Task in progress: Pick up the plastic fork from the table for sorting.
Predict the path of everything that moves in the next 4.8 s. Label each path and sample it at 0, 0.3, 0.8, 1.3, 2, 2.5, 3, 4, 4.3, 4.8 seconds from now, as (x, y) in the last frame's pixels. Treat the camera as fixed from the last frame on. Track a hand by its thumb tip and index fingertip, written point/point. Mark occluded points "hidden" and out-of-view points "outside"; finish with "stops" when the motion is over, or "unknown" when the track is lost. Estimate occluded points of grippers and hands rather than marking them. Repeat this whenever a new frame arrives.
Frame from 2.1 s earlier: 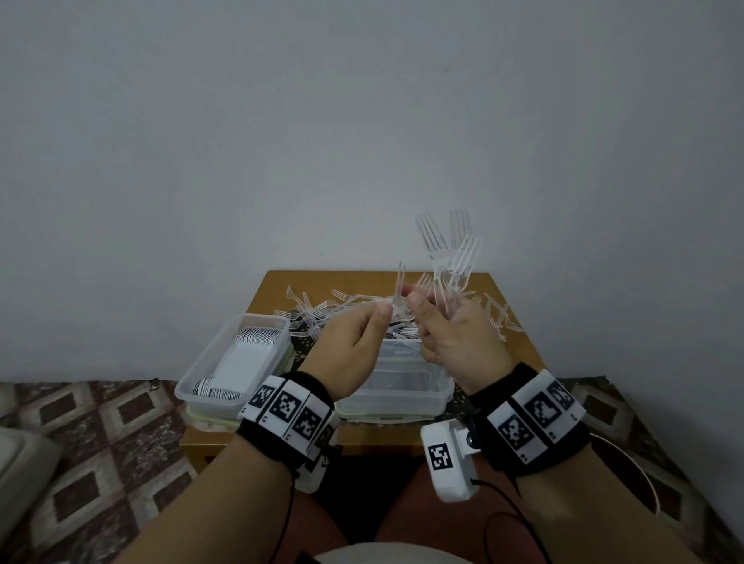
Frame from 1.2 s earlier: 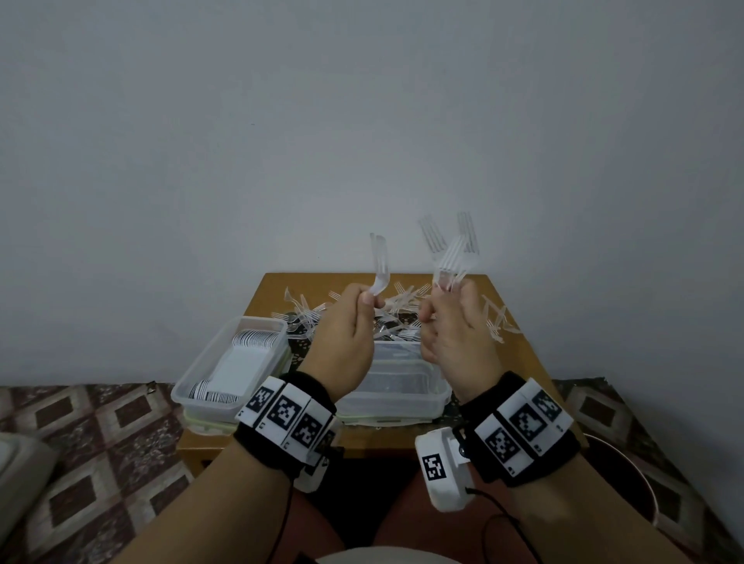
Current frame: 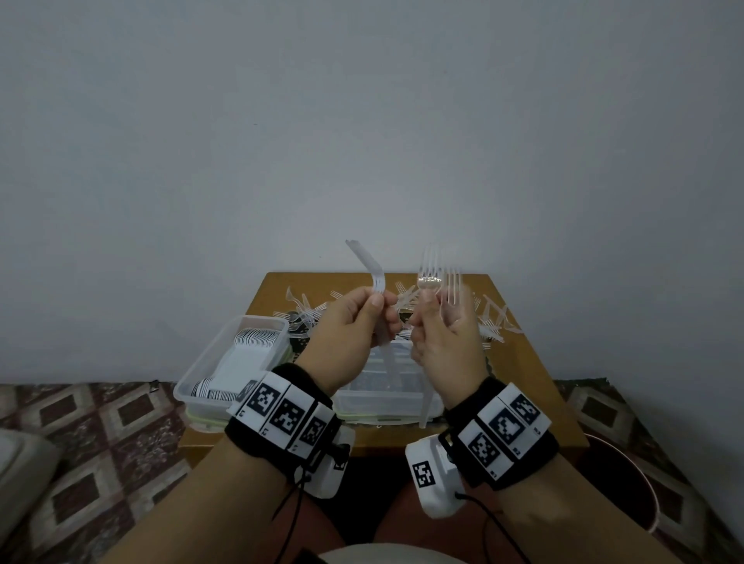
stack of clear plastic forks: (379, 285) (394, 295) (402, 301) (389, 297) (392, 297) (393, 300) (368, 285) (384, 379) (373, 393) (379, 398)
bunch of clear plastic forks: (437, 293) (428, 298) (446, 314) (459, 324) (427, 289) hidden hidden hidden hidden hidden
left hand: (379, 297)/(398, 305) (396, 307)/(414, 321) (403, 318)/(428, 318) (389, 311)/(403, 313) (394, 313)/(409, 316) (392, 314)/(406, 322) (373, 294)/(389, 304) (379, 402)/(353, 342) (373, 396)/(338, 339) (377, 390)/(341, 340)
right hand: (425, 286)/(423, 297) (415, 293)/(403, 311) (408, 301)/(406, 310) (452, 280)/(424, 302) (428, 301)/(423, 276) (404, 308)/(401, 291) (390, 322)/(382, 293) (413, 372)/(391, 371) (408, 380)/(384, 390) (418, 327)/(406, 327)

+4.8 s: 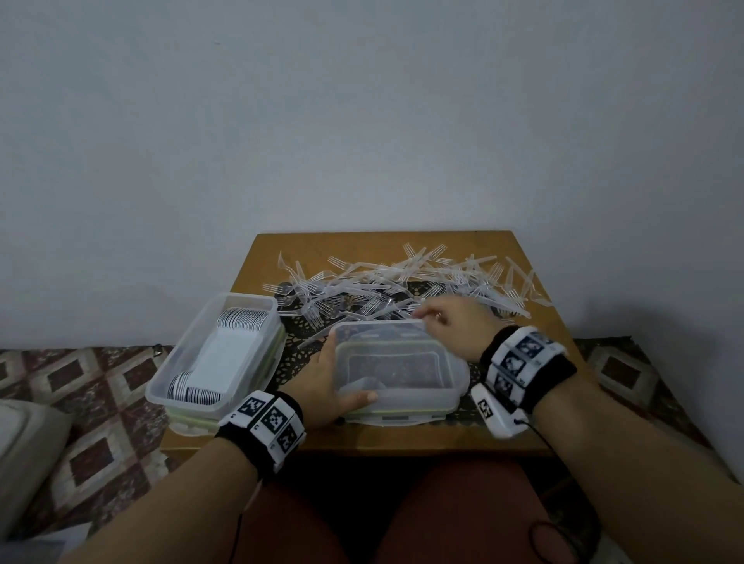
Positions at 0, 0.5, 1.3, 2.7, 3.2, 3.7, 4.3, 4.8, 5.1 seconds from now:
stack of clear plastic forks: hidden hidden hidden (367, 212) (373, 254) (380, 254) (389, 254) (418, 197) (413, 184)
bunch of clear plastic forks: hidden hidden hidden hidden (532, 247) (534, 266) (542, 276) (523, 240) (531, 222)
left hand: (379, 393)/(337, 326) (376, 395)/(336, 329) (358, 282)/(366, 273) (380, 219)/(370, 221) (379, 261)/(375, 257) (382, 268)/(378, 270) (383, 255)/(386, 255) (417, 205)/(421, 209) (415, 164)/(429, 176)
right hand: (428, 312)/(414, 310) (481, 323)/(482, 310) (497, 323)/(485, 309) (538, 300)/(558, 297) (538, 259)/(539, 264) (514, 280)/(544, 283) (544, 312)/(544, 302) (533, 249)/(559, 220) (519, 219)/(520, 233)

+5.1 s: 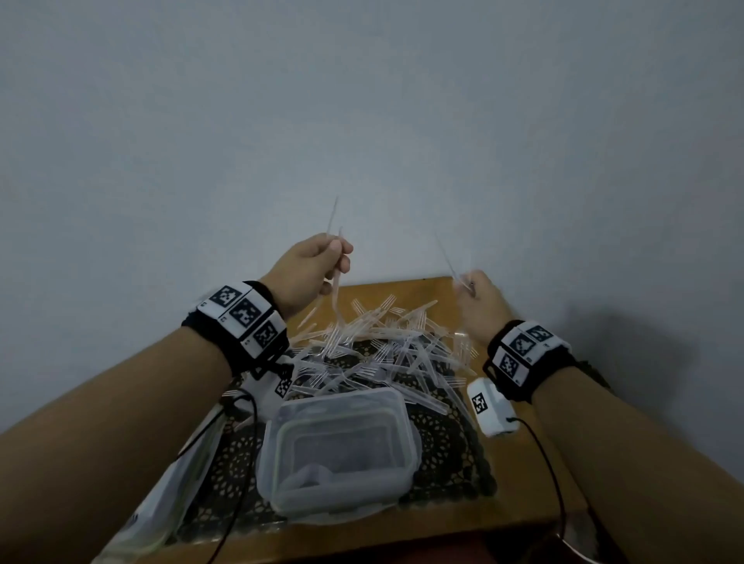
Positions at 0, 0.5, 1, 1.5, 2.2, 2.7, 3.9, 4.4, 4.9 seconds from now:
stack of clear plastic forks: (336, 262) (235, 283) (210, 278) (233, 293) (209, 319) (199, 346) (239, 375) (216, 386) (213, 384)
bunch of clear plastic forks: (463, 283) (419, 345) (434, 349) (450, 354) (345, 356) (342, 422) (341, 424) (291, 439) (307, 446)
left hand: (336, 242)/(350, 254) (231, 238)/(246, 268) (207, 250)/(225, 262) (227, 258)/(249, 274) (194, 273)/(219, 304) (183, 315)/(204, 328) (237, 381)/(260, 401) (232, 386)/(267, 389) (225, 390)/(268, 391)
right hand: (452, 280)/(454, 294) (418, 359)/(428, 363) (425, 364)/(434, 364) (458, 357)/(478, 370) (321, 375)/(301, 373) (297, 422)/(315, 437) (312, 431)/(324, 441) (270, 469)/(252, 443) (268, 476)/(297, 472)

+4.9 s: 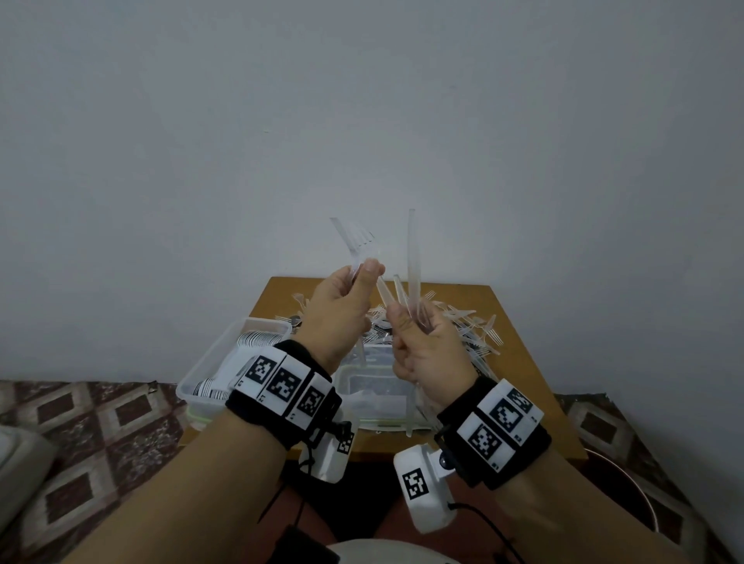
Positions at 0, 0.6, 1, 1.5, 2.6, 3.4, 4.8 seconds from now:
stack of clear plastic forks: (362, 258) (340, 268) (366, 299) (375, 312) (374, 302) (376, 293) (363, 288)
bunch of clear plastic forks: (413, 297) (426, 324) (462, 292) (455, 301) (447, 287) (395, 308) (426, 312)
left hand: (373, 257)/(386, 273) (347, 270)/(361, 277) (405, 323)/(368, 320) (394, 338)/(366, 333) (385, 329)/(374, 329) (377, 298)/(392, 315) (379, 308)/(363, 316)
right hand: (394, 303)/(400, 319) (412, 308)/(397, 336) (477, 257)/(449, 281) (461, 268)/(437, 287) (428, 280)/(407, 285) (375, 314)/(369, 318) (415, 320)/(444, 311)

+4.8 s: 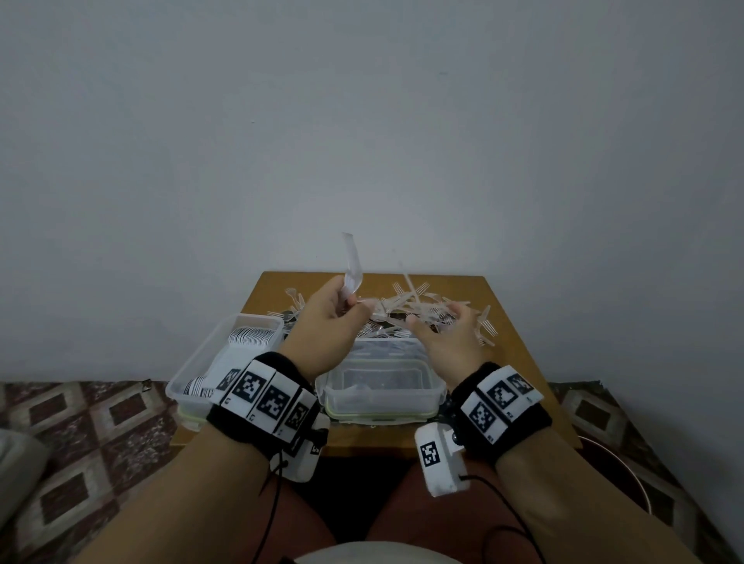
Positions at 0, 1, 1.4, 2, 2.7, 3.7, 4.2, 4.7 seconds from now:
stack of clear plastic forks: (352, 281) (342, 272) (357, 272) (339, 273) (382, 302) (383, 308) (356, 296) (369, 325)
bunch of clear plastic forks: (418, 305) (393, 284) (375, 290) (388, 288) hidden hidden hidden hidden
left hand: (369, 302)/(352, 310) (335, 259)/(339, 305) (354, 277)/(362, 295) (340, 280)/(354, 297) (379, 311)/(371, 327) (381, 323)/(380, 332) (363, 300)/(373, 301) (378, 344)/(359, 341)
right hand: (407, 313)/(437, 303) (388, 305)/(391, 323) (367, 309)/(367, 318) (397, 305)/(404, 302) (403, 298)/(410, 284) (385, 297)/(382, 295) (368, 336)/(382, 319) (396, 340)/(389, 322)

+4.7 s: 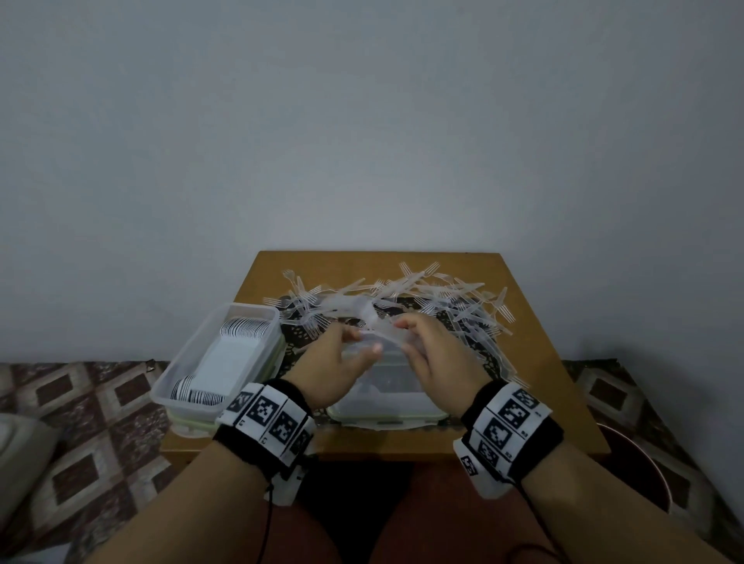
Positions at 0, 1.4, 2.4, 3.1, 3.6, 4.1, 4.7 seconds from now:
stack of clear plastic forks: (372, 324) (380, 386) stops
bunch of clear plastic forks: hidden (479, 306) (511, 289) (501, 290) (510, 253) (477, 266) (503, 273)
few clear plastic forks: hidden hidden hidden hidden (392, 283) (403, 244) (401, 285)
left hand: (382, 349)/(360, 341) (373, 400)/(334, 336) (373, 294)/(346, 289) (383, 290)/(374, 287) (386, 292)/(378, 290) (404, 245)/(400, 251) (402, 305)/(385, 299)
right hand: (402, 344)/(395, 322) (470, 308)/(465, 310) (517, 310)/(511, 309) (496, 306)/(505, 307) (513, 241)/(515, 246) (466, 281)/(480, 285) (493, 282)/(508, 297)

